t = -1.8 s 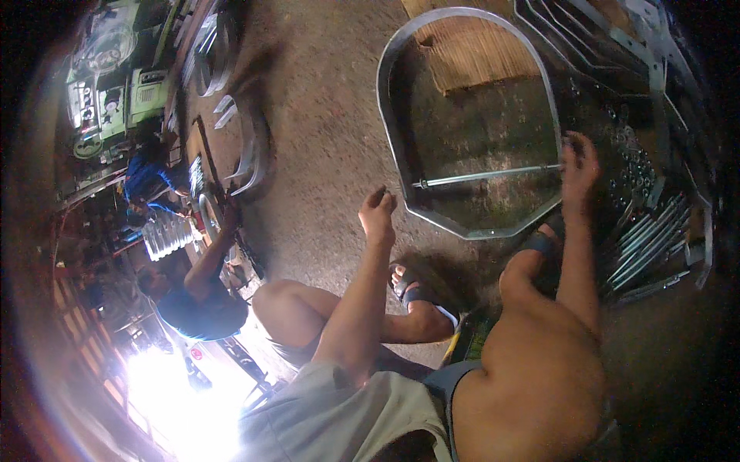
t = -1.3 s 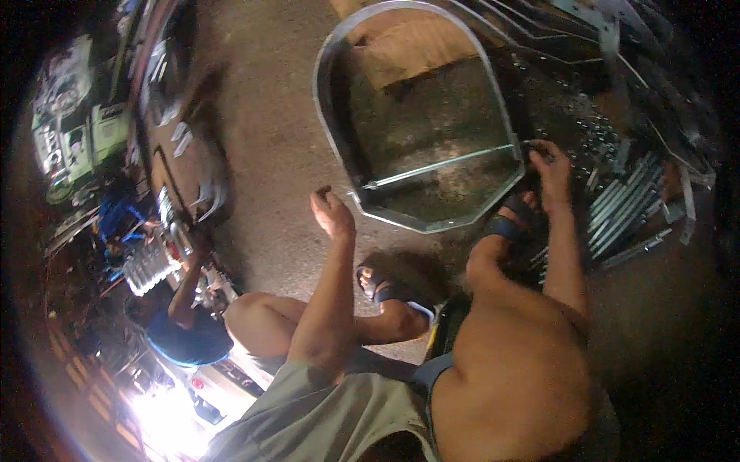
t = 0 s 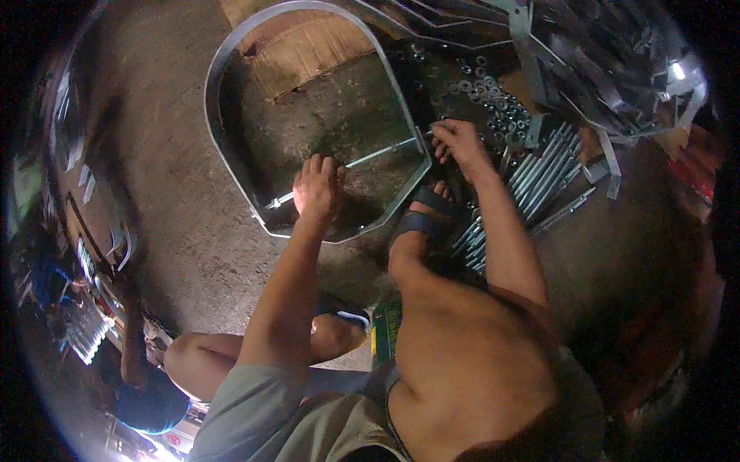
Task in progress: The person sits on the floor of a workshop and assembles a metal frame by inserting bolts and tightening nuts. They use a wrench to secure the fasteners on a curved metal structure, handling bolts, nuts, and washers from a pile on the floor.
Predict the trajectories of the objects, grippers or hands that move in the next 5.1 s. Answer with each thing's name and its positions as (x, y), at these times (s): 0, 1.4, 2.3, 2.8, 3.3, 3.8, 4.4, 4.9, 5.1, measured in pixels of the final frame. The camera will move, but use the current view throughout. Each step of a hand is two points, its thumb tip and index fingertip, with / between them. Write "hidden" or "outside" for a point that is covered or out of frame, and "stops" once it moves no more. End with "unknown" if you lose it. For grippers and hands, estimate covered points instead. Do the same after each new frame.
right hand: (434, 130)/(429, 130) (447, 123)/(438, 142) (436, 125)/(430, 137) (446, 127)/(435, 136) (429, 120)/(430, 140) (458, 118)/(442, 136) (460, 124)/(449, 141) (465, 128)/(447, 142) (453, 126)/(433, 143)

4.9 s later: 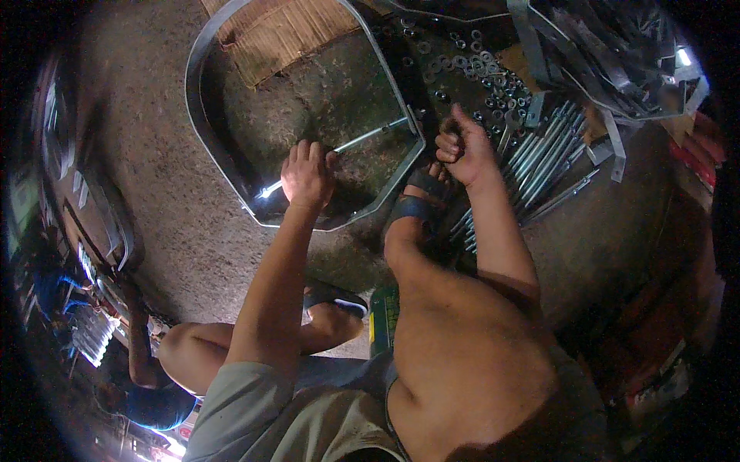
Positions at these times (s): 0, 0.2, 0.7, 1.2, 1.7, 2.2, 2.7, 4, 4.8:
left hand: (330, 155)/(317, 153) (328, 155)/(314, 153) (331, 153)/(316, 150) (349, 140)/(342, 136) (353, 141)/(343, 142) stops
right hand: (461, 108)/(441, 123) (448, 106)/(427, 124) (423, 114)/(420, 113) (386, 131)/(426, 91) (401, 140)/(427, 102) (398, 133)/(423, 94) (400, 137)/(420, 101) (404, 128)/(437, 97) (411, 134)/(439, 103)

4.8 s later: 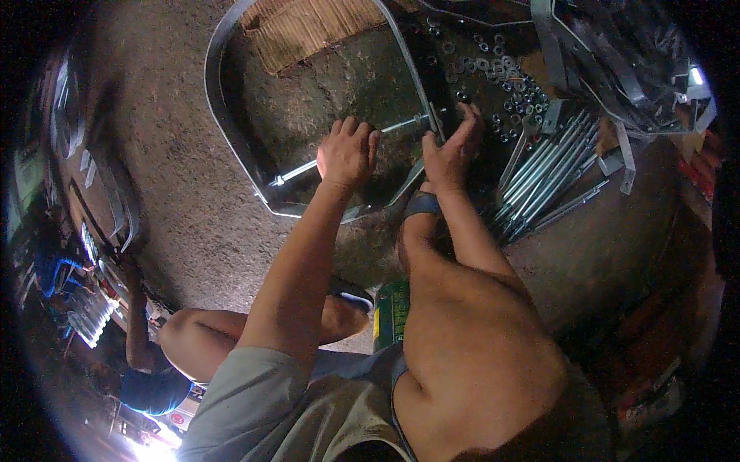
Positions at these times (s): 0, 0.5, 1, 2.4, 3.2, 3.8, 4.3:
left hand: (376, 133)/(364, 131) (376, 131)/(365, 129) (375, 131)/(364, 130) (293, 116)/(322, 97) (276, 204)/(278, 197) (278, 198)/(270, 192) (311, 190)/(308, 181)
right hand: (432, 130)/(462, 101) (428, 130)/(454, 101) (423, 119)/(461, 97) (366, 158)/(369, 122) (316, 183)/(317, 177) (321, 182)/(316, 165) (321, 190)/(291, 157)

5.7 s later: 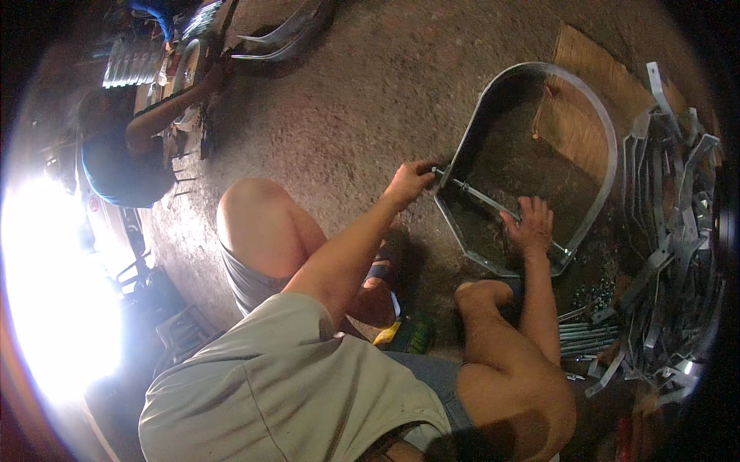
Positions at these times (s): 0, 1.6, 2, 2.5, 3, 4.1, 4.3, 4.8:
left hand: (433, 176)/(436, 165) (424, 154)/(426, 154) (422, 157)/(422, 155) (424, 156)/(423, 159) (424, 156)/(426, 158) (433, 173)/(428, 181) (428, 167)/(423, 173) (428, 180)/(421, 176)
right hand: (505, 214)/(523, 200) (488, 206)/(506, 194) (490, 206)/(509, 194) (490, 208)/(507, 196) (492, 208)/(510, 196) (496, 210)/(514, 196) (497, 211)/(516, 195) (503, 216)/(523, 202)

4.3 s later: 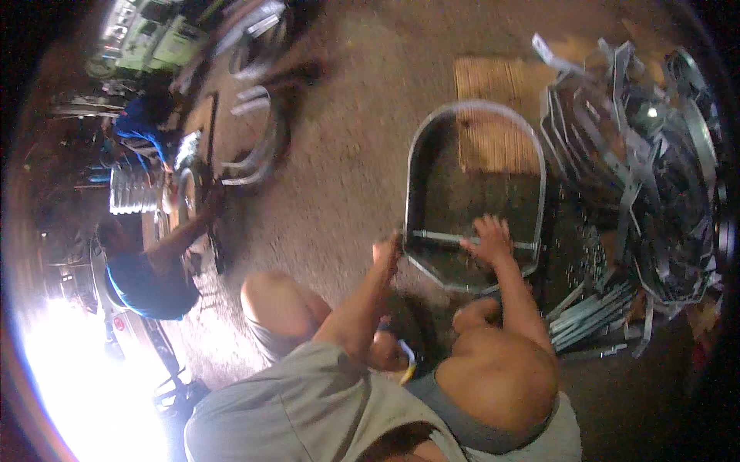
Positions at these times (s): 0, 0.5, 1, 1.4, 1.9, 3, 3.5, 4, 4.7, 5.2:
left hand: (397, 230)/(397, 237) (399, 241)/(394, 240) (398, 243)/(394, 241) (401, 236)/(397, 242) (402, 239)/(398, 244) (407, 240)/(401, 250) (409, 237)/(406, 246) (407, 241)/(400, 249) (410, 241)/(402, 248) (407, 235)/(403, 247)

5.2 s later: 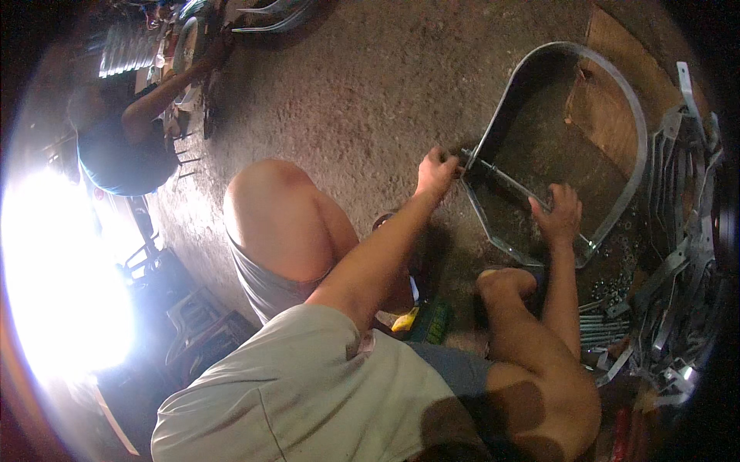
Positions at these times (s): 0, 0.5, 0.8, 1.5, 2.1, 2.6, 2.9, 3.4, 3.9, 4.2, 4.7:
left hand: (465, 154)/(450, 162) (461, 151)/(450, 156) (457, 147)/(451, 152) (460, 145)/(461, 152) (466, 157)/(454, 160) stops
right hand: (534, 199)/(552, 187) (533, 199)/(552, 188) (531, 199)/(550, 184) (530, 199)/(548, 188) (492, 176)/(500, 159) (490, 171)/(499, 154) (491, 167)/(501, 144) (486, 171)/(496, 147) (492, 162)/(504, 136) (497, 154)/(510, 132) (494, 159)/(504, 136)

